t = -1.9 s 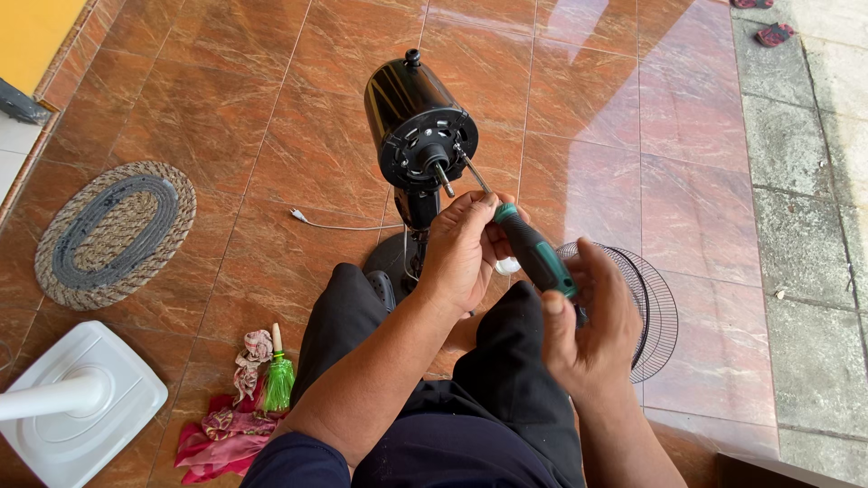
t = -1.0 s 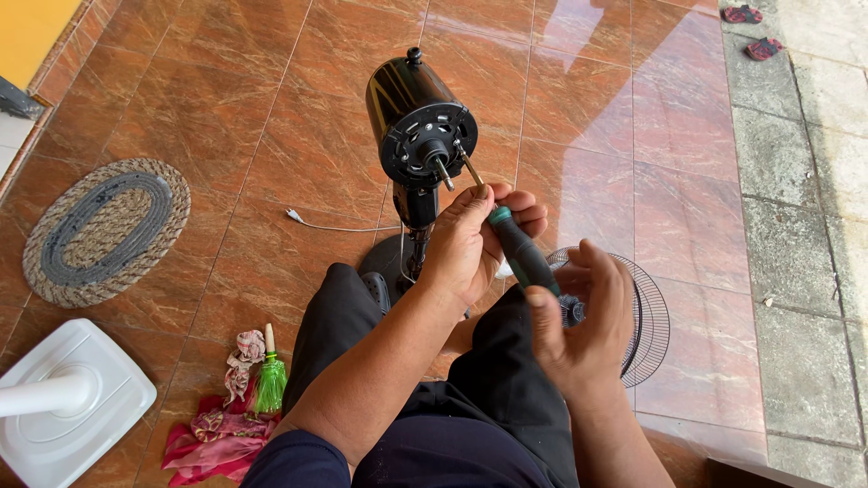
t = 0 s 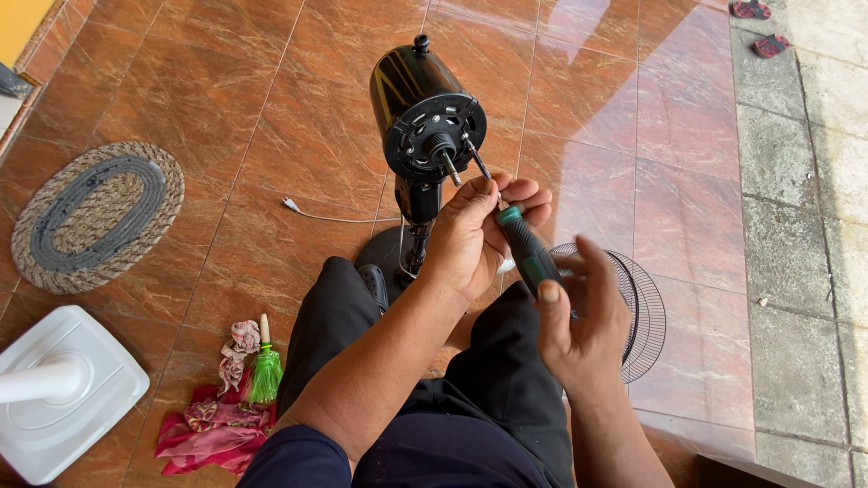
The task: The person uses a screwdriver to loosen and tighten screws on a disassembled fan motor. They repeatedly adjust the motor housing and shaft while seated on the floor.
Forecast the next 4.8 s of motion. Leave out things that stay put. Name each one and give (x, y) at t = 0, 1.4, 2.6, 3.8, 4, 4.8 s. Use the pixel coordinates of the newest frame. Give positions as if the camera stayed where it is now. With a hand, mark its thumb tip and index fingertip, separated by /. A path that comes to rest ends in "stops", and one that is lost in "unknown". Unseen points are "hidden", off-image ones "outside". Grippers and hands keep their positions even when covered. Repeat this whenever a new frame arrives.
green and black screwdriver: (517, 232) (511, 233) (455, 323) (458, 271) (464, 276) (524, 247)
left hand: (490, 181)/(506, 182) (479, 170)/(498, 167) (439, 272)/(454, 281) (428, 248)/(450, 255) (427, 248)/(447, 258) (452, 226)/(459, 195)
right hand: (544, 278)/(577, 243) (522, 274)/(550, 239) (478, 162)/(485, 155) (430, 292)/(435, 279) (479, 279)/(486, 262) (528, 276)/(542, 255)

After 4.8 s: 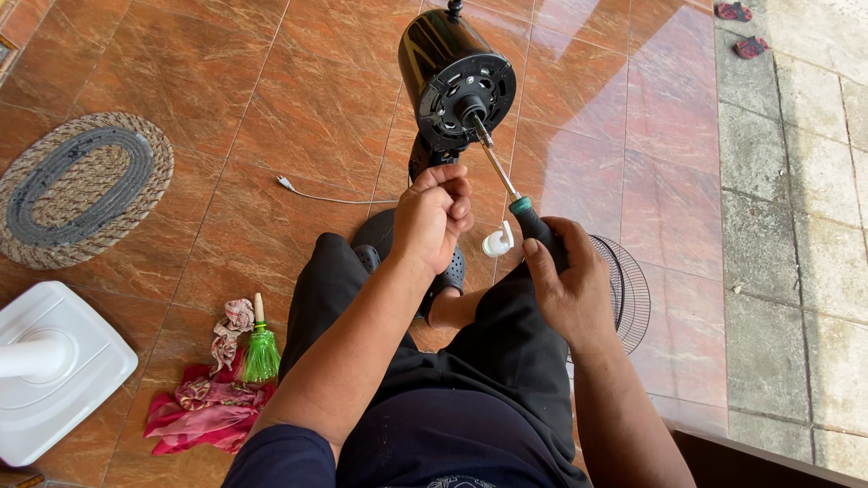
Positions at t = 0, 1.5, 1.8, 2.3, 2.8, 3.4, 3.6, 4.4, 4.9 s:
green and black screwdriver: (526, 217) (507, 194) (509, 195) (515, 195) (512, 192) (507, 189) (512, 193) stops
left hand: (453, 199)/(461, 169) (487, 153)/(501, 169) (479, 151)/(499, 161) (484, 151)/(502, 155) (482, 147)/(502, 155) (483, 140)/(495, 158) (486, 144)/(495, 157) (488, 141)/(490, 158) (482, 139)/(491, 150)
right hand: (529, 243)/(542, 226) (508, 230)/(527, 189) (514, 233)/(538, 198) (522, 230)/(546, 201) (528, 242)/(556, 210) (523, 241)/(532, 209) (524, 249)/(549, 205) (525, 236)/(525, 213) (522, 242)/(535, 209)

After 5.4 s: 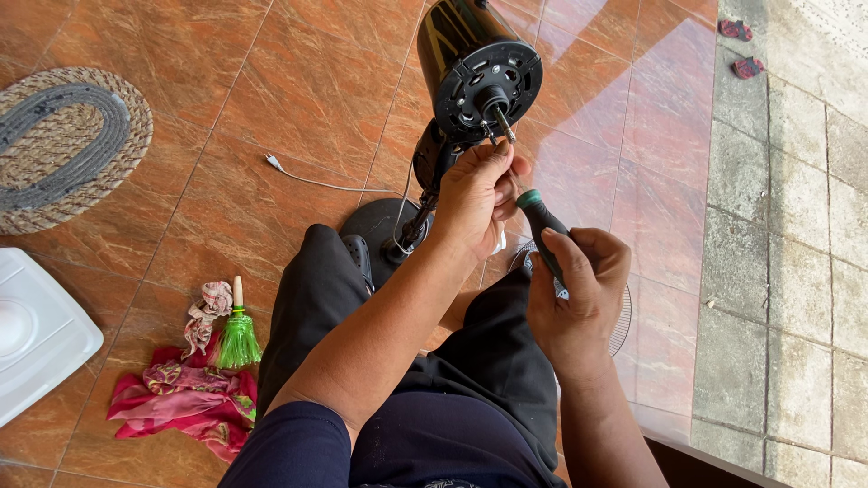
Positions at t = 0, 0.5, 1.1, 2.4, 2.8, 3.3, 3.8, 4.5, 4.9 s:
green and black screwdriver: (533, 207) (528, 213) (533, 216) (436, 263) (444, 272) (427, 255) (428, 269) (479, 278) (474, 266)
left hand: (502, 142)/(508, 153) (497, 138)/(505, 153) (475, 140)/(497, 143) (409, 205)/(435, 225) (423, 222)/(446, 240) (417, 230)/(439, 242) (418, 242)/(435, 259) (409, 260)/(423, 258) (426, 247)/(443, 252)
right hand: (535, 253)/(554, 228) (521, 252)/(548, 227) (531, 251)/(559, 224) (497, 140)/(511, 137) (511, 134)/(514, 138) (419, 270)/(423, 266) (439, 278)/(443, 256) (491, 297)/(475, 290) (485, 292)/(470, 290)

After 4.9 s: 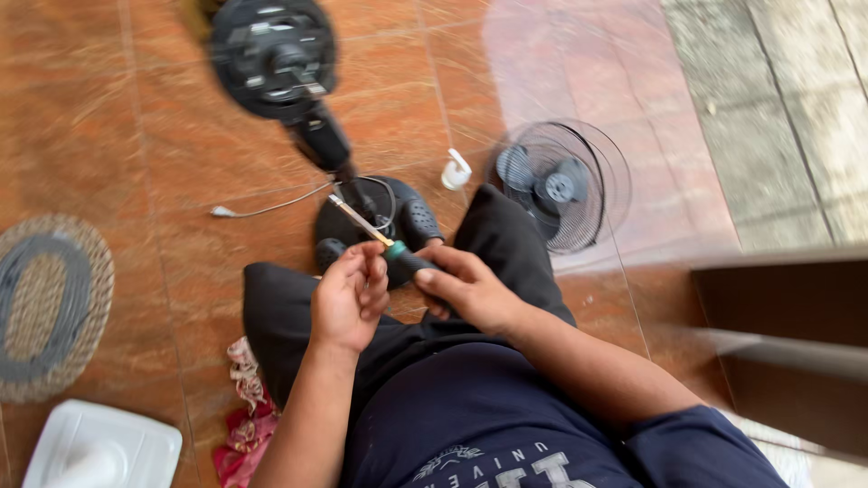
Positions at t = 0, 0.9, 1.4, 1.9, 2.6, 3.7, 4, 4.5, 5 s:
green and black screwdriver: (400, 255) (470, 252) (472, 232) (462, 233) (473, 225) (463, 239) (454, 265) (442, 277) (481, 243)
black wire fan grille: (560, 187) (560, 187) (560, 187) (560, 187) (523, 190) (591, 230) (615, 234) stops
left hand: (354, 256)/(374, 250) (481, 237)/(481, 256) (485, 221)/(500, 231) (471, 219)/(484, 237) (484, 218)/(491, 238) (480, 240)/(479, 260) (477, 271)/(471, 287) (476, 291)/(475, 311) (495, 243)/(503, 267)
right hand: (421, 275)/(412, 276) (451, 236)/(461, 253) (482, 209)/(467, 224) (496, 225)/(489, 237) (489, 250)/(478, 258) (558, 276)/(544, 274) (499, 257)/(495, 256) (495, 253)/(488, 252) (506, 251)/(499, 254)

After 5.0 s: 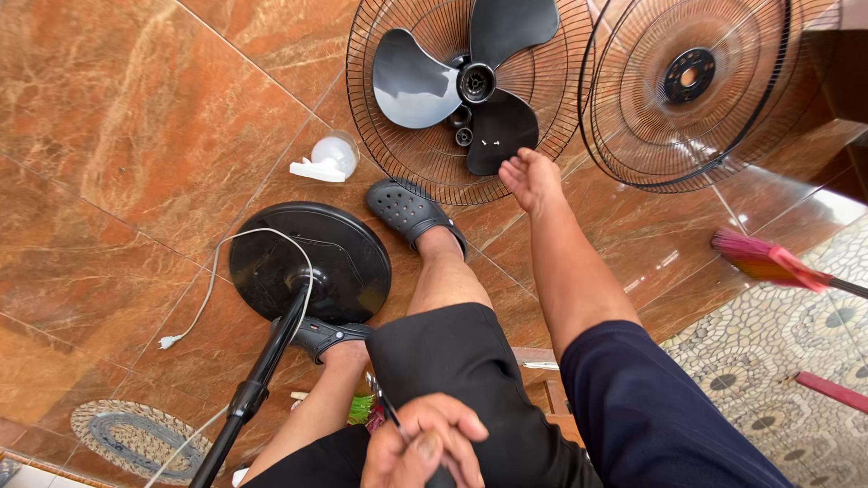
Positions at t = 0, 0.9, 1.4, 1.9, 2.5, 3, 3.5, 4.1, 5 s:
green and black screwdriver: (407, 441) outside outside outside outside outside outside outside outside
left hand: (427, 434)/(455, 446) outside outside outside outside outside outside outside outside
right hand: (526, 151)/(518, 152) outside outside outside outside outside outside outside outside

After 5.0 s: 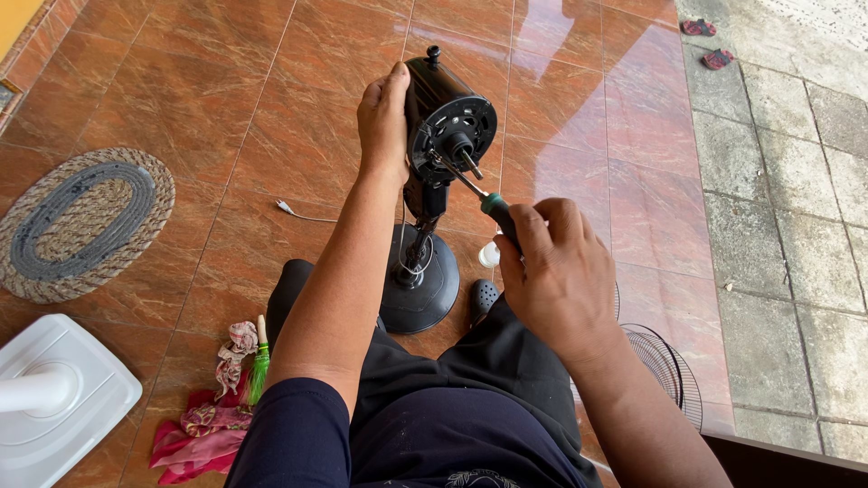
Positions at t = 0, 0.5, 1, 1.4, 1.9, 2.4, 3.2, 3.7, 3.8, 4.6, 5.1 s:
green and black screwdriver: (498, 210) (475, 202) (477, 196) (482, 207) (489, 202) (487, 199) (482, 206) (479, 196) (479, 199) stops
left hand: (398, 67)/(410, 80) (386, 109)/(398, 100) (466, 172)/(473, 193) (456, 174)/(473, 184) (467, 181)/(490, 168) (468, 183)/(480, 183) (486, 173)/(486, 181) (462, 175)/(473, 179) (469, 174)/(474, 184) (466, 187)/(477, 181) (474, 183)/(473, 187)
right hand: (503, 241)/(516, 212) (469, 232)/(485, 194) (482, 245)/(463, 209) (486, 266)/(516, 222) (500, 256)/(523, 218) (496, 255)/(521, 212) (484, 249)/(474, 232) (485, 242)/(492, 207) (487, 237)/(478, 209) (480, 248)/(511, 207) (471, 247)/(479, 222)

